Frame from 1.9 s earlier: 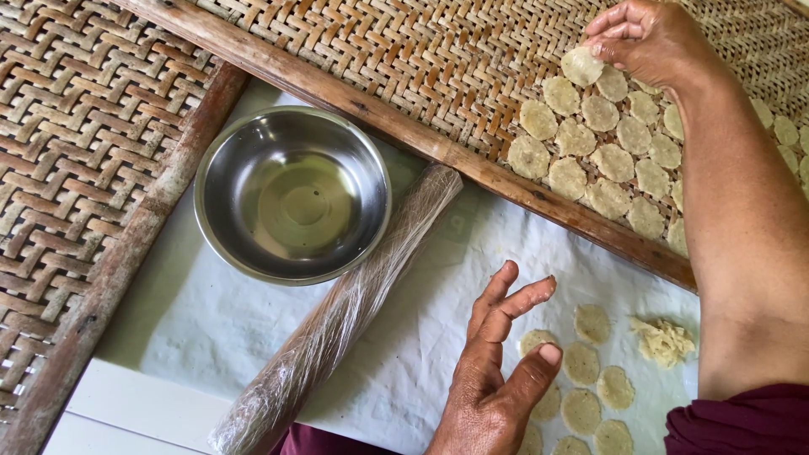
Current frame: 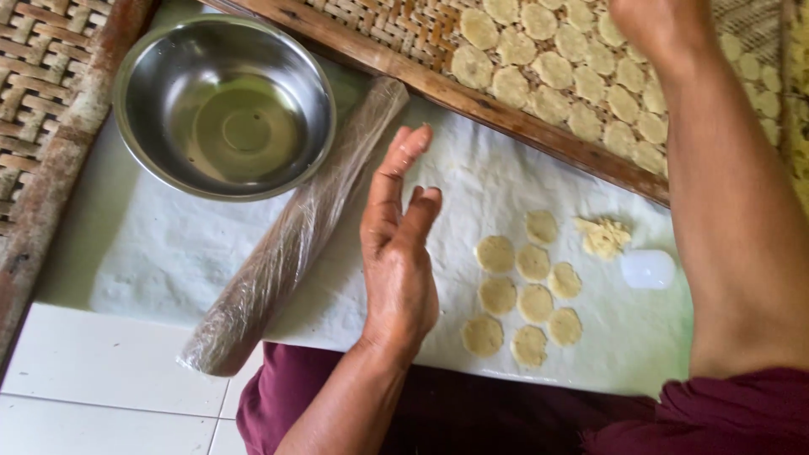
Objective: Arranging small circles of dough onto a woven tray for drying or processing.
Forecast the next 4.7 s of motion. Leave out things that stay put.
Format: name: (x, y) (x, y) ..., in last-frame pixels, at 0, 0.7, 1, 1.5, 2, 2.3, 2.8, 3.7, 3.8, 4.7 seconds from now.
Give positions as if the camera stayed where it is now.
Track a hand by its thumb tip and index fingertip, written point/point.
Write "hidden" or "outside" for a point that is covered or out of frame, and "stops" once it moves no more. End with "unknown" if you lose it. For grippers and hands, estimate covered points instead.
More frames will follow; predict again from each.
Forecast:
flat dough circle: (541, 226) (534, 232) (534, 233) (533, 230) (567, 201) (594, 80) outside outside outside hidden
left hand: (430, 200)/(421, 139) (437, 201)/(428, 138) (440, 200)/(432, 139) (443, 197)/(436, 139) (444, 205)/(439, 144) (450, 208)/(449, 143) (447, 222)/(448, 172) (454, 238)/(459, 175) (455, 238)/(460, 178) (412, 184)/(402, 120)

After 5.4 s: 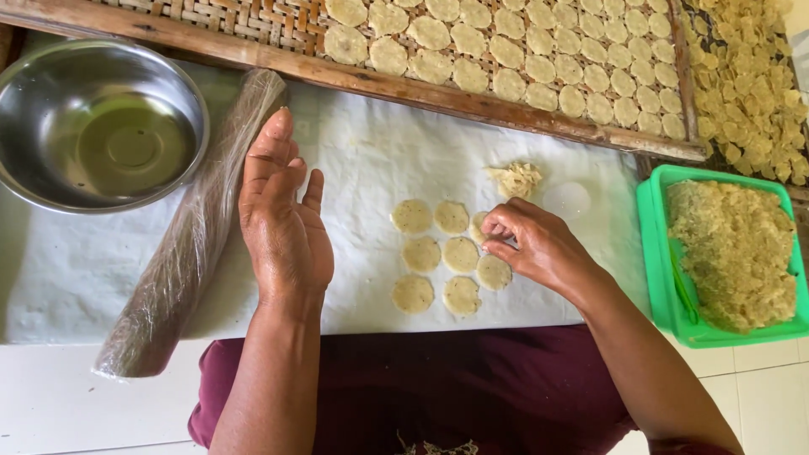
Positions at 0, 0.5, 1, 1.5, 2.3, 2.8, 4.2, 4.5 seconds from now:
flat dough circle: (482, 227) (491, 222) (525, 179) outside outside outside hidden hidden
left hand: (297, 166)/(279, 115) (300, 166)/(285, 115) (309, 163)/(301, 121) (337, 190)/(332, 147) (374, 238)/(370, 189) (373, 235)/(366, 189) (300, 157)/(291, 113) (305, 152)/(294, 105)
right hand: (484, 247)/(488, 231) (508, 217)/(499, 200) (554, 173)/(543, 156) outside outside outside (507, 184)/(503, 169) (510, 253)/(512, 245)

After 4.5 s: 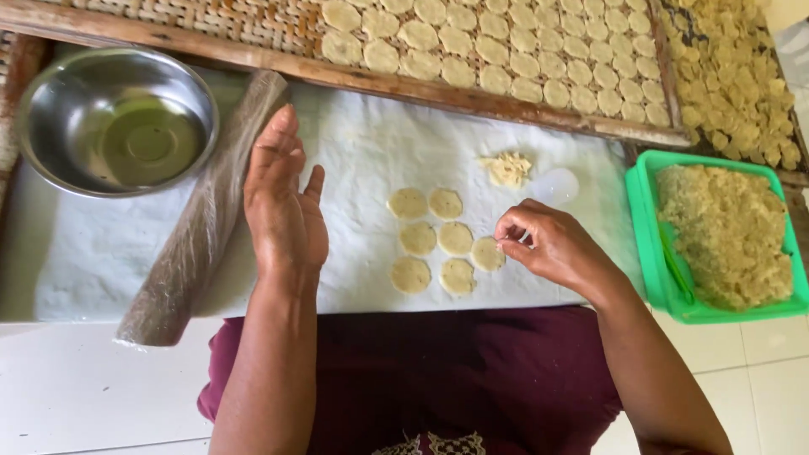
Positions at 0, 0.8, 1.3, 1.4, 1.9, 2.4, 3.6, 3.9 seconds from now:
flat dough circle: (487, 254) (485, 247) (487, 251) (487, 251) (504, 244) (493, 149) (304, 40) (307, 42)
left hand: (295, 154)/(285, 112) (305, 151)/(293, 111) (307, 147)/(298, 110) (307, 148)/(298, 111) (306, 150)/(298, 109) (271, 154)/(247, 107) (229, 146)/(190, 94) (232, 147)/(193, 96)
right hand: (499, 247)/(502, 239) (494, 259)/(492, 245) (503, 245)/(491, 239) (498, 250)/(491, 241) (516, 245)/(508, 226) (516, 139)/(510, 129) (329, 30)/(323, 17) (344, 38)/(329, 24)

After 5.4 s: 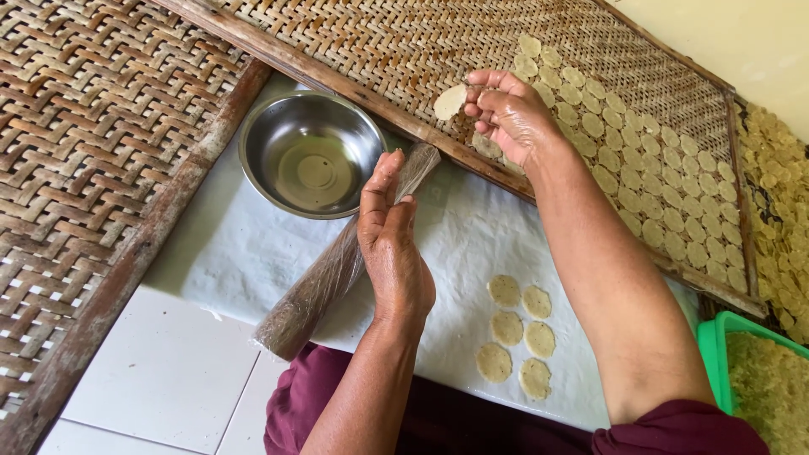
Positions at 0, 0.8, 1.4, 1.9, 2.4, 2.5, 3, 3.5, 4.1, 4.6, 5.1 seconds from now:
flat dough circle: (450, 102) (455, 123) (458, 117) stops
flat dough circle: (540, 339) (540, 339) (540, 339) (540, 339) (537, 327) (536, 327) (540, 328) (540, 331) (543, 322) (584, 302) (495, 105)
left hand: (407, 207)/(392, 158) (408, 208)/(394, 159) (407, 202)/(393, 154) (416, 204)/(403, 157) (433, 207)/(424, 161) (434, 209)/(426, 162) (435, 210)/(428, 165) (436, 210)/(427, 163) (437, 211)/(429, 165) (430, 207)/(421, 163) (428, 205)/(424, 162)
right hand: (479, 102)/(471, 82) (493, 130)/(476, 118) (501, 127)/(479, 112) (542, 313)/(547, 303) (536, 347)/(548, 337) (539, 347)/(550, 336) (537, 349)/(547, 334) (560, 334)/(550, 316) (553, 338)/(548, 311) (616, 298)/(599, 280) (520, 93)/(511, 82)

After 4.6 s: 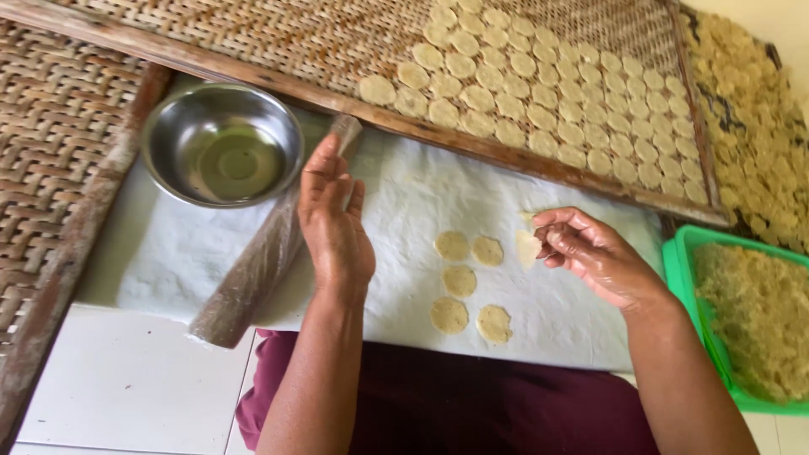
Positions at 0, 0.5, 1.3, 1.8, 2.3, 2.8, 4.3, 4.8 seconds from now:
flat dough circle: (527, 248) (406, 71) (381, 67) (381, 69) (380, 60) stops
flat dough circle: (488, 250) (488, 250) (488, 250) (488, 250) (488, 250) (488, 250) (484, 239) (505, 181)
left hand: (345, 182)/(330, 141) (344, 180)/(333, 139) (346, 182)/(336, 140) (349, 183)/(337, 138) (347, 180)/(335, 135) (343, 175)/(329, 134) (366, 179)/(352, 138) (353, 176)/(344, 138)
right hand: (554, 238)/(539, 224) (427, 54)/(418, 45) (404, 56)/(399, 46) (415, 68)/(399, 51) (421, 66)/(398, 57) (472, 192)/(475, 181) (494, 243)/(486, 217) (530, 169)/(517, 154)

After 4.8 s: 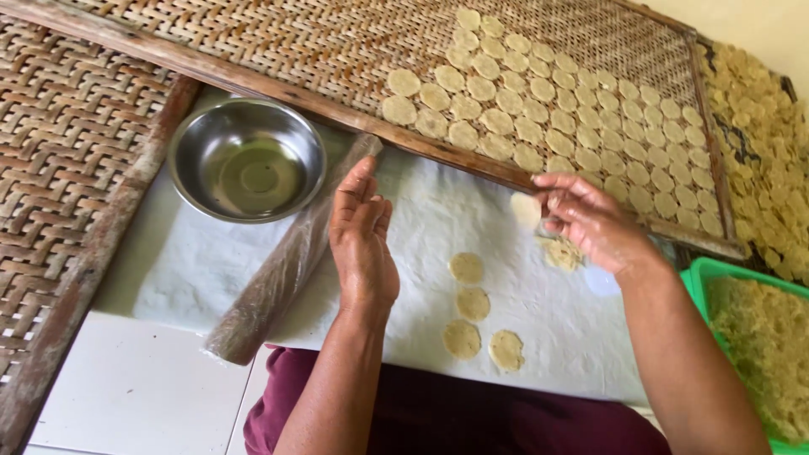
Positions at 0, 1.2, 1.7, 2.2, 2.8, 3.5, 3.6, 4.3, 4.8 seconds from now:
flat dough circle: (526, 210) (422, 67) stops
flat dough circle: (465, 267) (465, 267) (465, 267) (465, 267) (460, 263) (476, 261) (481, 259) (453, 36) (421, 28)
left hand: (375, 203)/(367, 163) (381, 208)/(376, 166) (384, 206)/(378, 164) (377, 201)/(370, 160) (384, 203)/(374, 159) (385, 204)/(375, 161) (385, 205)/(376, 162) (394, 208)/(388, 169) (397, 210)/(397, 168)
right hand: (552, 199)/(538, 182) (444, 63)/(439, 46) (456, 72)/(435, 48) (468, 70)/(446, 53) (457, 278)/(466, 263) (492, 249)/(479, 234) (501, 242)/(486, 231) (469, 33)/(466, 12) (441, 32)/(439, 6)

